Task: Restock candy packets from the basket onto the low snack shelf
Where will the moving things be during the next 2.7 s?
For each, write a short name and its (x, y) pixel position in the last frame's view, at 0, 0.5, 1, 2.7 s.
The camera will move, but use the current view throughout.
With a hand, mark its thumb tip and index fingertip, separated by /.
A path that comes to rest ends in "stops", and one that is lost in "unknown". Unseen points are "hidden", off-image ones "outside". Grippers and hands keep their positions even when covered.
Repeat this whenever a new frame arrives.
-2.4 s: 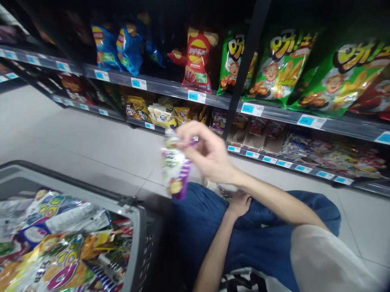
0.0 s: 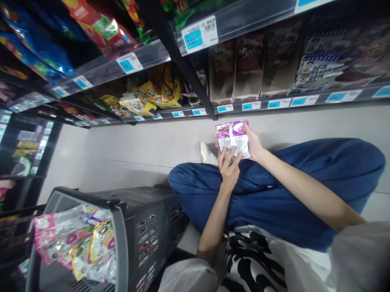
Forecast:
purple and white grape candy packet: (233, 140) (233, 140) (233, 139) (245, 116)
left hand: (234, 160)/(242, 154) (233, 159)/(241, 153) (235, 158)/(239, 150) (230, 131)/(230, 134)

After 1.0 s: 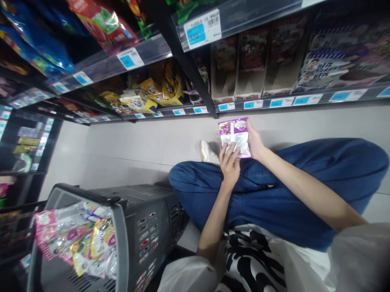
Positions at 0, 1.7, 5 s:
purple and white grape candy packet: (235, 138) (244, 116) (191, 83)
left hand: (236, 157)/(240, 148) (232, 130)/(231, 133) (222, 155)/(226, 154)

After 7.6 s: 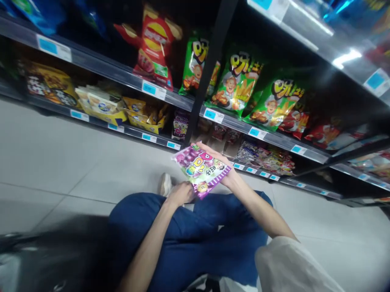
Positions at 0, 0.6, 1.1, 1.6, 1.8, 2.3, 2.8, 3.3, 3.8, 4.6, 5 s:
purple and white grape candy packet: (202, 169) (202, 186) (198, 181) (204, 171) (203, 173) (205, 180) (204, 181) (204, 181) (203, 178) (206, 179) (207, 179)
left hand: (192, 189)/(195, 185) (197, 188)/(204, 174) (182, 186)/(193, 172) (193, 180)/(193, 169) (191, 176)/(182, 166) (201, 195)/(196, 182) (201, 197)/(198, 185) (200, 197)/(197, 185) (197, 186)/(196, 179) (200, 193)/(207, 194) (199, 192)/(207, 193)
right hand: (205, 153)/(196, 143) (207, 170)/(202, 172) (201, 181)/(195, 178) (209, 171)/(206, 173) (210, 172)/(206, 173) (212, 171)/(210, 172) (211, 171)/(210, 174) (210, 171)/(209, 174) (210, 170)/(208, 175) (211, 170)/(206, 171) (212, 170)/(206, 171)

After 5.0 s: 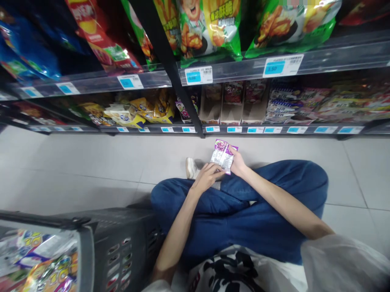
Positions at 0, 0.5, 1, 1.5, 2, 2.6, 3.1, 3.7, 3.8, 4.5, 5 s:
left hand: (218, 172)/(226, 172) (215, 171)/(225, 166) (214, 169)/(215, 153) (223, 173)/(222, 170) (224, 176)/(225, 177) (223, 175)/(224, 176) (215, 165)/(214, 166) (217, 166)/(217, 163) (218, 168)/(220, 164) (222, 173)/(227, 170) (222, 173)/(226, 170)
right hand: (229, 145)/(221, 149) (229, 145)/(220, 147) (228, 142)/(218, 148) (223, 148)/(222, 148) (225, 146)/(222, 150) (226, 144)/(223, 149) (223, 147)/(220, 147) (222, 147)/(218, 151) (223, 146)/(217, 151) (225, 147)/(211, 153) (224, 147)/(211, 153)

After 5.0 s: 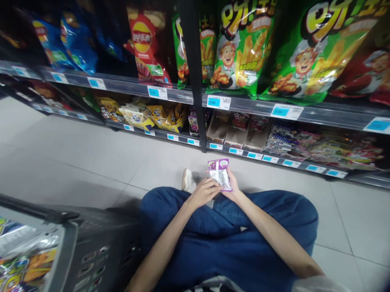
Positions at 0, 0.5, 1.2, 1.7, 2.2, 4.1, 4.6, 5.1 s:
purple and white grape candy packet: (220, 174) (221, 174) (221, 176) (220, 177) (216, 178) (196, 120) stops
left hand: (219, 191)/(224, 189) (221, 192)/(223, 183) (221, 194)/(220, 179) (214, 179)/(213, 173) (208, 175)/(211, 172) (200, 138)/(201, 134) (199, 137)/(200, 134) (195, 137)/(197, 133)
right hand: (226, 166)/(212, 169) (225, 166)/(213, 170) (221, 170)/(217, 170) (218, 170)/(218, 170) (216, 175)/(216, 170) unknown

